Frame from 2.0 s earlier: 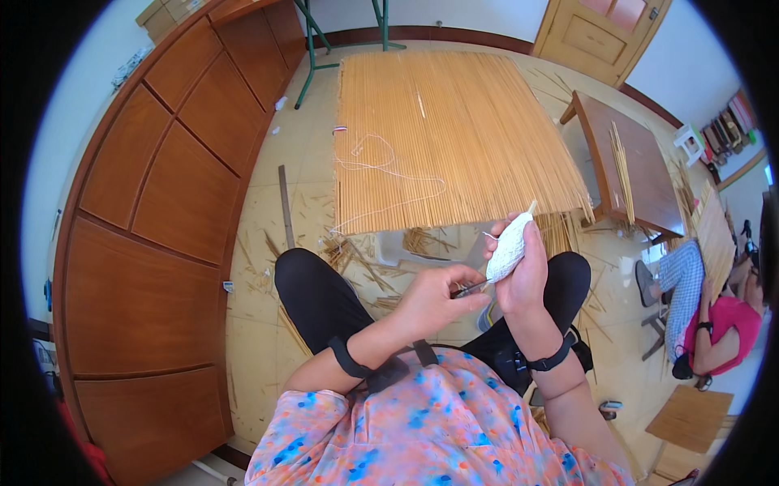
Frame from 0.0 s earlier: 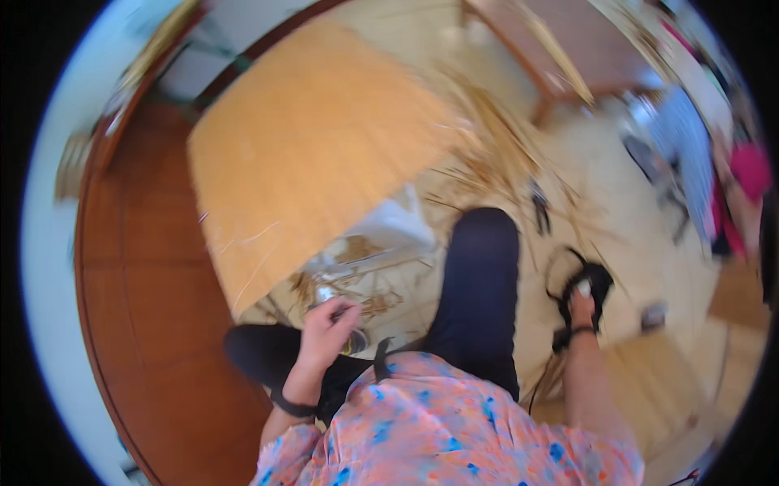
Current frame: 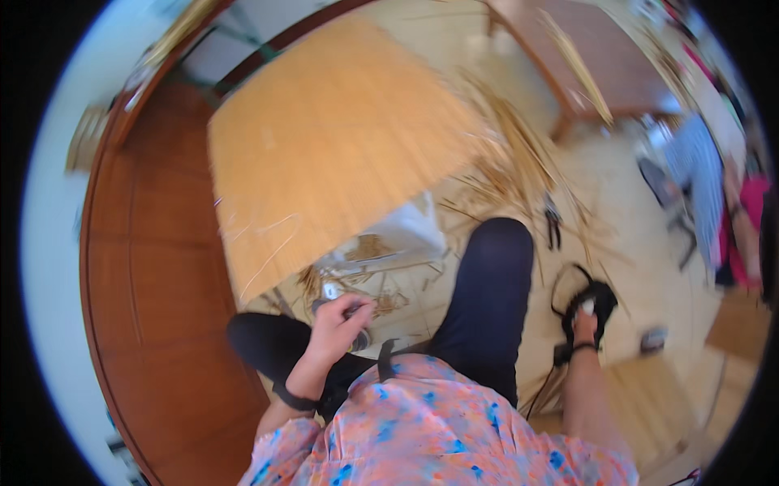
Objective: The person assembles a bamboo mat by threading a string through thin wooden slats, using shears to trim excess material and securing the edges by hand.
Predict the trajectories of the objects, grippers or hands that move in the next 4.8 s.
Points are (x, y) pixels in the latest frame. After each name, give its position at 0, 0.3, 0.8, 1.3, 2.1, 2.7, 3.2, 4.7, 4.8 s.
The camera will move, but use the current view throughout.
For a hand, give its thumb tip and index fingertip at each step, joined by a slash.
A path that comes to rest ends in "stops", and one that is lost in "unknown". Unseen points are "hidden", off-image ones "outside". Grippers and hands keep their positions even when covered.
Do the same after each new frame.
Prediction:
small dark cutting tool: (353, 311) (363, 318) (296, 308) (221, 363) (326, 358) hidden hidden hidden hidden
length of white string: (298, 219) (298, 219) (298, 219) (298, 219) (298, 219) (298, 219) (298, 219) (310, 229) (316, 231)
left hand: (366, 311)/(368, 310) (377, 314)/(378, 311) (303, 312)/(305, 296) (214, 348)/(221, 342) (328, 363)/(325, 362) (259, 350)/(251, 349) (257, 340)/(254, 332) (257, 288)/(251, 278) (270, 292)/(261, 280)
right hand: (578, 302)/(578, 310) (576, 302)/(575, 310) (577, 287)/(576, 290) (579, 203)/(572, 202) (570, 130)/(566, 124) (566, 146)/(565, 144) (330, 295)/(323, 292) (280, 204)/(292, 204) (286, 203)/(296, 203)

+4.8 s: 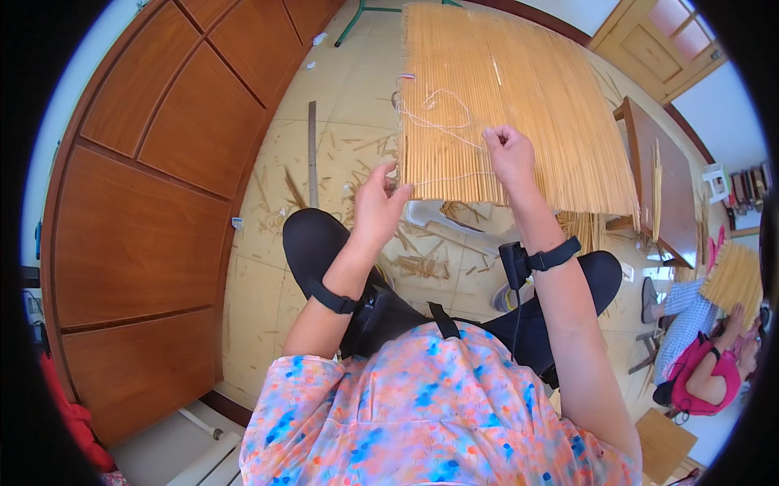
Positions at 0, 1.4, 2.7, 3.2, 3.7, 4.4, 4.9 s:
length of white string: (484, 171) (412, 226) (460, 229) (471, 209) (472, 206) (474, 201) (461, 205)
long metal needle: hidden (470, 333) (593, 272) (500, 342) (515, 329) (533, 324) (543, 313)
left hand: (407, 188)/(394, 170) (451, 346)/(452, 343) (227, 249)/(237, 264) (491, 312)/(501, 319) (412, 244)/(446, 262) (422, 243)/(422, 196) (448, 254)/(460, 237)
right hand: (486, 130)/(487, 137) (492, 346)/(496, 342) (596, 251)/(593, 253) (491, 326)/(487, 329) (509, 310)/(505, 318) (532, 304)/(526, 310) (547, 290)/(540, 297)

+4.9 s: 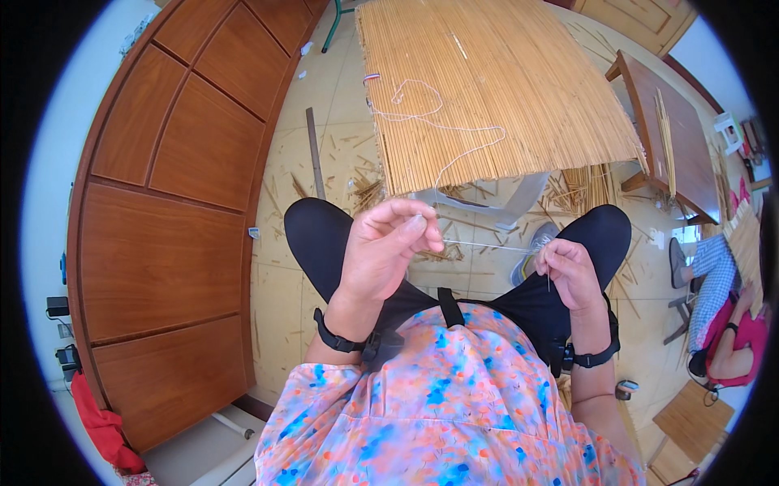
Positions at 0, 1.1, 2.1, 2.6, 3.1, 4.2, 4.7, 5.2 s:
length of white string: (441, 175) (449, 171) (451, 168) (453, 168) (452, 170) (454, 167) stops
long metal needle: (548, 278) (514, 289) (503, 252) (516, 251) stops
left hand: (416, 220)/(429, 201) (506, 258)/(509, 259) (500, 245)/(499, 242) (505, 255)/(506, 252) stops
right hand: (548, 253)/(543, 261) (508, 271)/(516, 245) (499, 264)/(503, 262) (513, 256)/(520, 257) stops

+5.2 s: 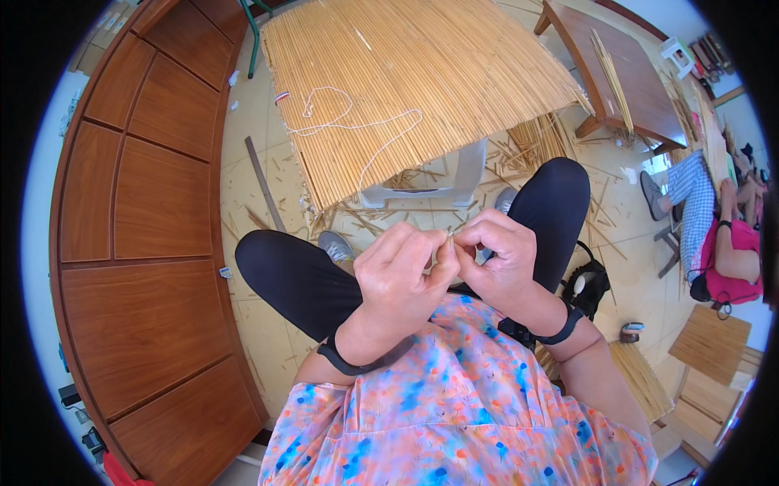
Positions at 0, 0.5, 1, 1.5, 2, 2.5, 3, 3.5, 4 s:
left hand: (440, 241)/(439, 240) (436, 240)/(438, 238) (442, 241)/(440, 234) (443, 238)/(441, 236) (449, 238)/(447, 229) (440, 233)/(442, 228) (446, 236)/(445, 238) (439, 228)/(439, 229) (439, 226)/(437, 217)

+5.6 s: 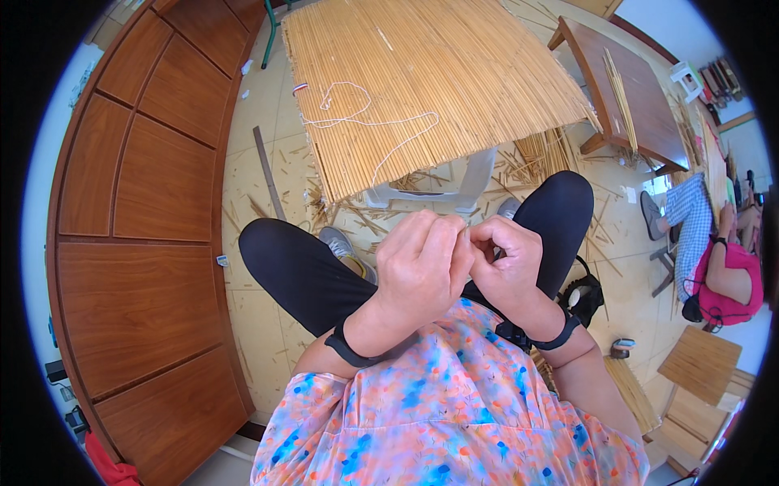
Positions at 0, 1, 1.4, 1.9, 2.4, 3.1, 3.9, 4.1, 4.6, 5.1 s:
length of white string: (377, 169) (379, 167) (378, 168) (378, 170) (379, 170) (377, 169) (375, 172) (367, 175) (429, 154) (434, 181)
long metal needle: hidden hidden (458, 241) (447, 265) (454, 256) (458, 260) (452, 259) (446, 264) (392, 229) (335, 191)
left hand: (457, 231)/(458, 227) (457, 230)/(454, 228) (455, 234)/(450, 236) (448, 238)/(448, 243) (455, 235)/(454, 239) (452, 237)/(452, 243) (446, 231)/(453, 242) (447, 235)/(452, 243) (411, 214)/(419, 210) (352, 193)/(358, 193)
right hand: (464, 239)/(471, 241) (460, 245)/(468, 239) (471, 229)/(471, 215) (484, 219)/(482, 207) (462, 224)/(466, 219) (466, 236)/(450, 219) (472, 232)/(440, 207) (457, 227)/(447, 218) (436, 208)/(431, 219) (510, 155)/(497, 165)

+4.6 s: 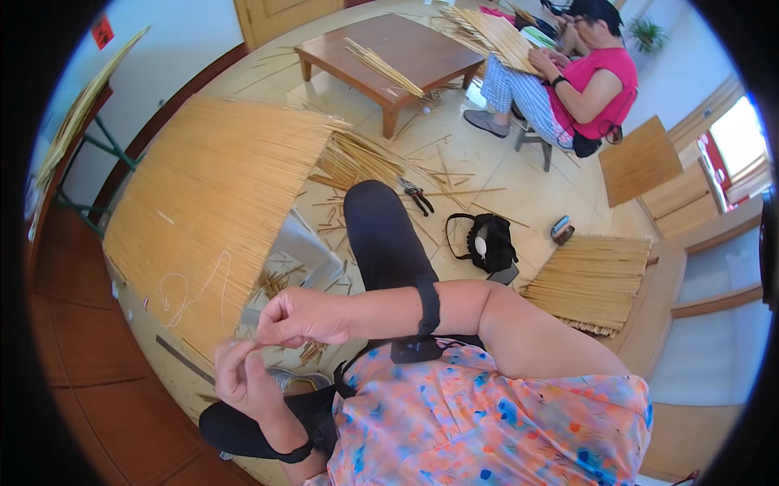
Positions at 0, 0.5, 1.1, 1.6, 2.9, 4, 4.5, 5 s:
length of white string: (225, 304) (238, 323) (238, 304) (205, 306) (185, 448) (214, 437) (234, 377) (212, 346)
long metal needle: (246, 374) (200, 378) (164, 384) (179, 369) outside (232, 335) (264, 310) (269, 294)
left hand: (253, 350)/(252, 346) (209, 371)/(213, 367) (165, 385)/(169, 379) (172, 373)/(175, 370) outside (189, 447)/(180, 446) (173, 295)/(168, 296) (168, 307)/(170, 312)
right hand: (260, 335)/(268, 341) (260, 259)/(262, 272) (272, 210)/(275, 224) (266, 168)/(266, 172) (161, 220)/(171, 222) (227, 344)/(239, 338) (255, 330)/(262, 327) (255, 314)/(261, 312)

